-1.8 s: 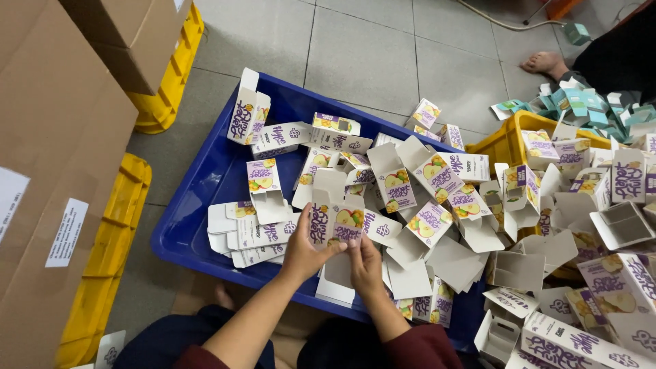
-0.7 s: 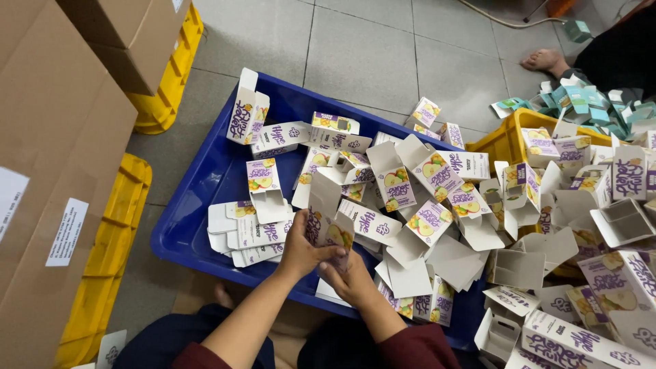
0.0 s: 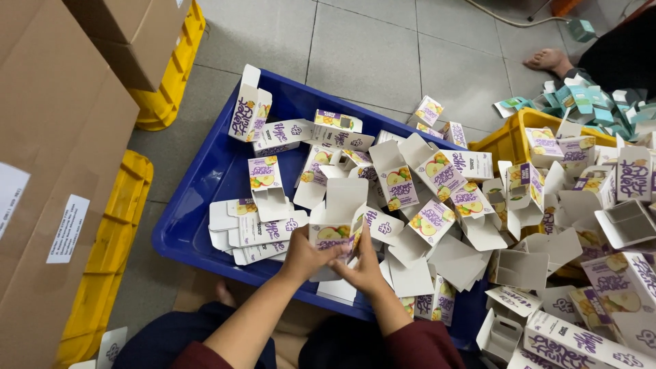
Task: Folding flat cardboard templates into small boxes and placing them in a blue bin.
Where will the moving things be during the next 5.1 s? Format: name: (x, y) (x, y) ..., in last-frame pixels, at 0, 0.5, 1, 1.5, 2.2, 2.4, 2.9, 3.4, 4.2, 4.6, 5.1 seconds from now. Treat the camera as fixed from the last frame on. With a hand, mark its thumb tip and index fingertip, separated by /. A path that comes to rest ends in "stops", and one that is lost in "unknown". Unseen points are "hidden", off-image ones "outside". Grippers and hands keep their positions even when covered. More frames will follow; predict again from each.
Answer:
white and purple fruit-print carton: (336, 232) (336, 232) (338, 233) (335, 232) (329, 240) (361, 236) (350, 248) (342, 248) (344, 271) (343, 273) (340, 274)
left hand: (350, 252)/(335, 237) (333, 232)/(338, 231) (343, 239)/(339, 230) (345, 246)/(330, 220) (302, 205)/(320, 216) (348, 266)/(336, 201) (342, 249)/(342, 214) (336, 247)/(335, 220) (336, 269)/(352, 237) (338, 272)/(348, 228) (335, 269)/(356, 226)
right hand: (328, 263)/(360, 216) (348, 241)/(345, 238) (333, 255)/(351, 218) (346, 254)/(372, 206) (339, 248)/(341, 229) (353, 247)/(390, 208) (350, 246)/(362, 224) (375, 252)/(382, 205) (360, 262)/(361, 233) (362, 257)/(361, 237) (363, 256)/(360, 240)

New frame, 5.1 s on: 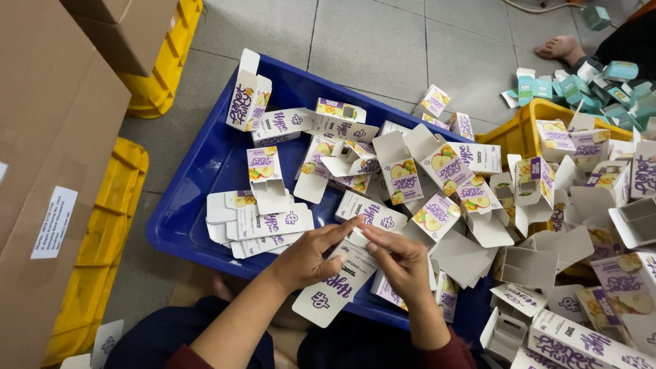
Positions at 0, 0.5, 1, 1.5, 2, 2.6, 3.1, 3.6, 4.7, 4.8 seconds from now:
white and purple fruit-print carton: (344, 266) (343, 266) (343, 262) (341, 264) (342, 264) (341, 261) (352, 229) (308, 191) (290, 332) (291, 344)
white cardboard insert: (347, 287) (347, 287) (347, 287) (347, 287) (347, 287) (347, 287) (347, 287) (338, 277) outside outside
left hand: (340, 262)/(362, 218) (337, 258)/(360, 220) (335, 246)/(348, 217) (338, 249)/(348, 234) (344, 245)/(351, 239) (334, 230)/(340, 216) (359, 267)/(338, 218) (319, 204)/(297, 190) (290, 361)/(290, 329) outside/(291, 341)
right hand: (369, 248)/(366, 232) (361, 253)/(357, 236) (357, 257)/(373, 228) (357, 253)/(366, 239) (359, 247)/(366, 243) (379, 233)/(367, 219) (353, 258)/(355, 247) (344, 287)/(342, 247) (375, 297)/(405, 260) (377, 323)/(395, 283)

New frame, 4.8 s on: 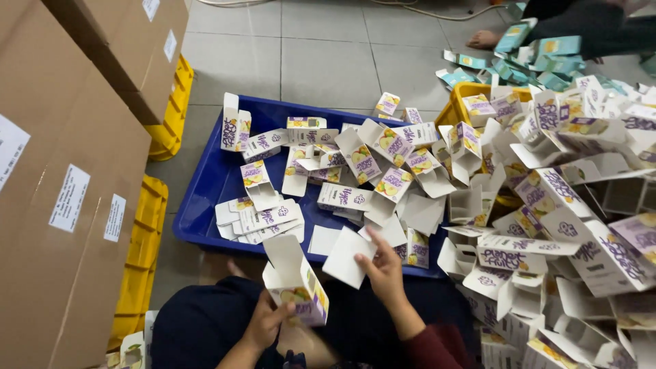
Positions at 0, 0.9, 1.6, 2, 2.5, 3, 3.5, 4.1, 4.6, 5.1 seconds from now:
white and purple fruit-print carton: (297, 287) (312, 317) (326, 296) (320, 223) (284, 187) (321, 211) (324, 215) (309, 195) (312, 198) (315, 211)
white cardboard insert: (350, 257) (345, 318) (359, 294) (354, 222) (351, 168) (343, 167) (348, 169) (361, 166) (361, 158) (351, 164)
left hand: (292, 305)/(298, 287) (297, 332)/(312, 309) (314, 308)/(325, 287) (306, 232)/(312, 214) (269, 186)/(284, 177) (303, 210)/(321, 208) (306, 216)/(321, 214) (311, 202)/(311, 193) (321, 214)/(304, 185) (317, 211)/(311, 196)
right hand: (357, 258)/(367, 228) (341, 314)/(340, 297) (332, 292)/(339, 278) (321, 222)/(323, 216) (352, 198)/(355, 188) (345, 201)/(338, 188) (341, 210)/(334, 200) (360, 195)/(354, 203) (348, 208)/(352, 191) (351, 216)/(348, 199)

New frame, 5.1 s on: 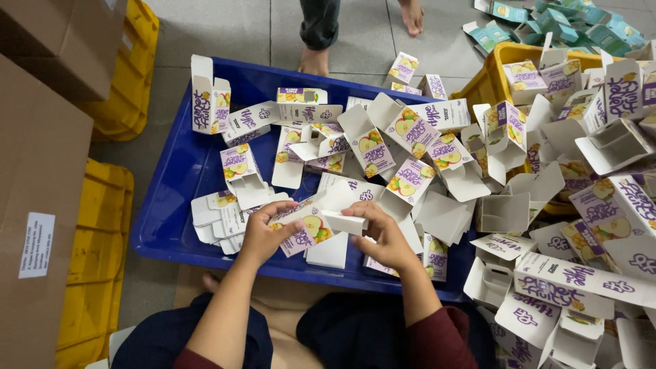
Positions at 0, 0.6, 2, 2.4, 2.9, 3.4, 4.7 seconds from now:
white and purple fruit-print carton: (302, 228) (305, 241) (287, 198) (323, 219) (295, 164) (242, 122) (242, 122)
white cardboard insert: (328, 253) (328, 253) (328, 253) (328, 253) (328, 253) (324, 245) (341, 228)
left hand: (305, 228)/(297, 206) (307, 233)/(306, 221) (264, 196)/(266, 190) (303, 223)/(296, 192) (232, 187)/(234, 199) (222, 186)/(226, 184) (322, 243)/(323, 221)
right hand: (348, 238)/(343, 214) (342, 243)/(336, 238) (359, 213)/(361, 197) (334, 238)/(336, 218) (309, 176)/(318, 170) (336, 253)/(332, 228) (356, 227)/(354, 227)

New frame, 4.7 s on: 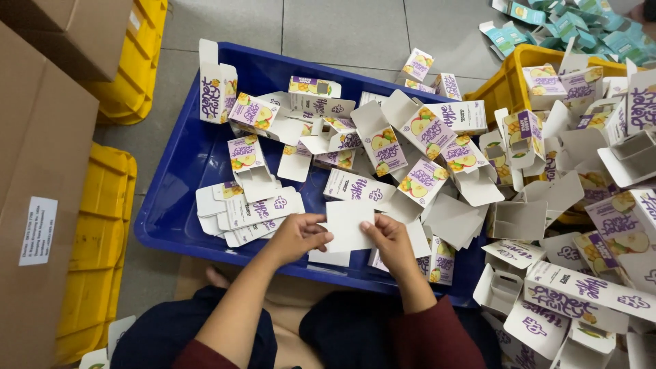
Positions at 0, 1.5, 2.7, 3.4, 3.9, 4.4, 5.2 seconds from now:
white cardboard insert: (350, 225) (328, 232) (323, 225) (339, 221) (333, 232) (334, 230) (358, 257)
white and purple fruit-print carton: (248, 206) (248, 206) (248, 206) (248, 206) (247, 208) (253, 200) (318, 222)
left hand: (329, 239)/(330, 217) (321, 231)/(326, 227) (321, 236)/(323, 211) (259, 218)/(247, 195) (237, 212)/(235, 202) (214, 203)/(223, 211) (311, 221)/(295, 191)
right hand: (364, 224)/(361, 224) (339, 230)/(340, 224) (335, 229)/(339, 221) (344, 223)/(344, 215) (337, 230)/(336, 223) (337, 229)/(337, 222) (347, 216)/(354, 242)

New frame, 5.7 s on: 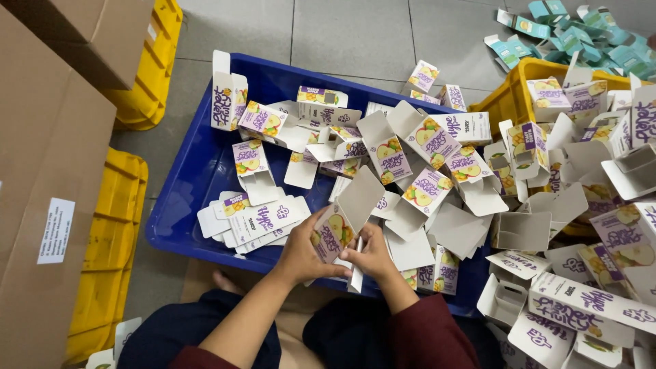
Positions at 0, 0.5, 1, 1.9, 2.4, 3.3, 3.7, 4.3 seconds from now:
white cardboard insert: (356, 275) (363, 265) (368, 264) (373, 269) (384, 255) (355, 270) (359, 274) (373, 265)
white and purple fruit-print carton: (339, 225) (342, 222) (330, 225) (336, 252) (328, 249) (343, 220) (336, 227) (333, 241)
left hand: (352, 279)/(333, 210) (346, 252)/(328, 239) (318, 224)/(306, 189) (341, 257)/(332, 232) (333, 247)/(334, 209) (333, 238)/(318, 191) (326, 232)/(324, 193) (322, 239)/(323, 220)
right hand: (340, 255)/(347, 236) (349, 233)/(354, 240) (348, 233)/(352, 206) (358, 239)/(352, 234) (376, 212)/(371, 193) (345, 237)/(373, 189) (349, 241)/(357, 196) (376, 225)/(366, 214)

